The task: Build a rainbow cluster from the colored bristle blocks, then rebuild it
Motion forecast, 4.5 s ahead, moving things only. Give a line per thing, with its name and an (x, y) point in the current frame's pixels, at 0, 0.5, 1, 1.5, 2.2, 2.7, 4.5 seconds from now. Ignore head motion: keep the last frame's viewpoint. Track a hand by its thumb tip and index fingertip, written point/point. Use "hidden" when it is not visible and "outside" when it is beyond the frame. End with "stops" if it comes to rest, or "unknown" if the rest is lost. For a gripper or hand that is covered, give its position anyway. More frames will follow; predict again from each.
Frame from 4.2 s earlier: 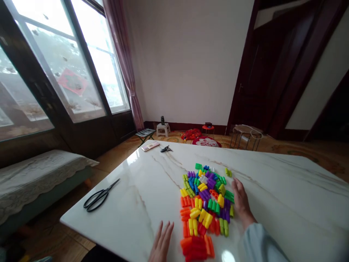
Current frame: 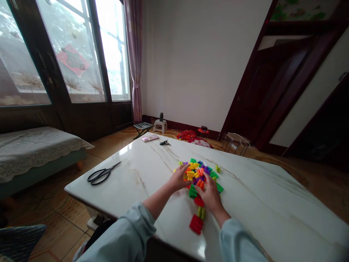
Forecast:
pile of colored blocks: (197, 179) (196, 182) (196, 181) (196, 182) (197, 178) (195, 181) (187, 179)
left hand: (192, 184)/(190, 166) (189, 219)/(189, 193) (182, 210)/(181, 187) (182, 209)/(186, 189) (183, 190)/(189, 184) (187, 203)/(182, 175) (188, 199)/(184, 175)
right hand: (197, 186)/(203, 173) (193, 214)/(193, 194) (188, 216)/(186, 202) (189, 210)/(189, 192) (190, 191)/(188, 186) (211, 184)/(215, 176) unknown

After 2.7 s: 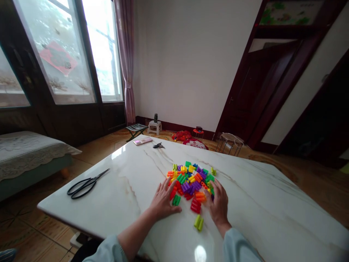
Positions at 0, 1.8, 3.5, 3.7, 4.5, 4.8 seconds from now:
pile of colored blocks: (190, 186) (181, 184) (175, 181) stops
left hand: (182, 210)/(176, 180) (183, 207)/(178, 179) (182, 206)/(176, 179) (182, 205)/(176, 180) (180, 199)/(175, 179) (171, 188)/(169, 175)

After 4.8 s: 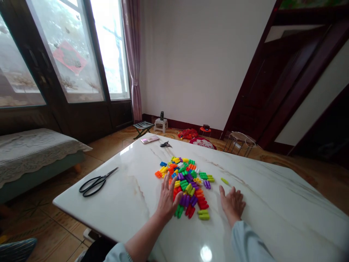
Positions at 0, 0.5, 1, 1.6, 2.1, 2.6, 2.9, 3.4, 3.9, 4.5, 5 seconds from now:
left hand: (180, 192)/(177, 177) (167, 165)/(167, 162) (177, 188)/(172, 175) (174, 192)/(172, 178) (175, 194)/(172, 178) stops
right hand: (221, 186)/(233, 187) (210, 181)/(213, 172) (206, 182)/(208, 175) (202, 194)/(209, 190) (203, 181)/(209, 180) (183, 159)/(187, 154) (170, 161)/(173, 154) (180, 158)/(179, 157) (194, 177)/(192, 174) (188, 183)/(189, 175) (189, 182)/(190, 176)

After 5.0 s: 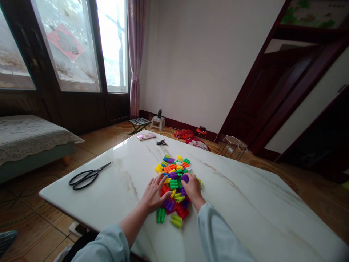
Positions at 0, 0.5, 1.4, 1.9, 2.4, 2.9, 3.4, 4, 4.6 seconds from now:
purple block: (185, 178) (204, 176) (208, 181) (206, 179) (204, 177) stops
purple block: (173, 176) (173, 176) (173, 176) (173, 176) (173, 176) (173, 176) (173, 176) (202, 180) (211, 201)
right hand: (183, 180)/(184, 175) (199, 174)/(199, 177) (212, 181)/(208, 179) (203, 181)/(208, 183) (205, 177)/(205, 176) (197, 173)/(193, 170) (179, 177)/(173, 173) (205, 180)/(200, 178) (219, 194)/(218, 187)

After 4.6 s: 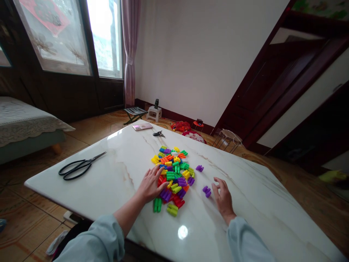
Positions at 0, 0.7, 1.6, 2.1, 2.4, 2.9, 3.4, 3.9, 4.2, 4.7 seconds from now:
purple block: (207, 191) (218, 170) (206, 171) (203, 169) stops
purple block: (182, 182) (182, 182) (182, 182) (182, 182) (182, 182) (182, 182) (182, 183) (183, 184) (191, 182) (212, 168)
right hand: (214, 185)/(214, 178) (216, 172)/(217, 169) (206, 172)/(206, 169) (200, 169)/(201, 164) (200, 168)/(199, 167) (198, 166)/(200, 162) (185, 185)/(181, 176) (183, 187)/(186, 186) (189, 183)/(192, 182) (214, 172)/(213, 168)

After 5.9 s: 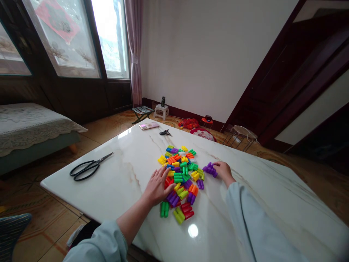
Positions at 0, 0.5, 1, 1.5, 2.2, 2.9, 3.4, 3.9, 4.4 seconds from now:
purple block: (191, 199) (191, 199) (191, 199) (191, 197) (231, 168) (227, 160) (218, 170) stops
right hand: (214, 166)/(212, 165) (213, 166)/(211, 167) (200, 191)/(193, 188) (195, 201)/(189, 197) (233, 171)/(233, 166) (229, 159)/(227, 156) (219, 170)/(216, 168) (207, 165)/(204, 162) (180, 170)/(177, 169)

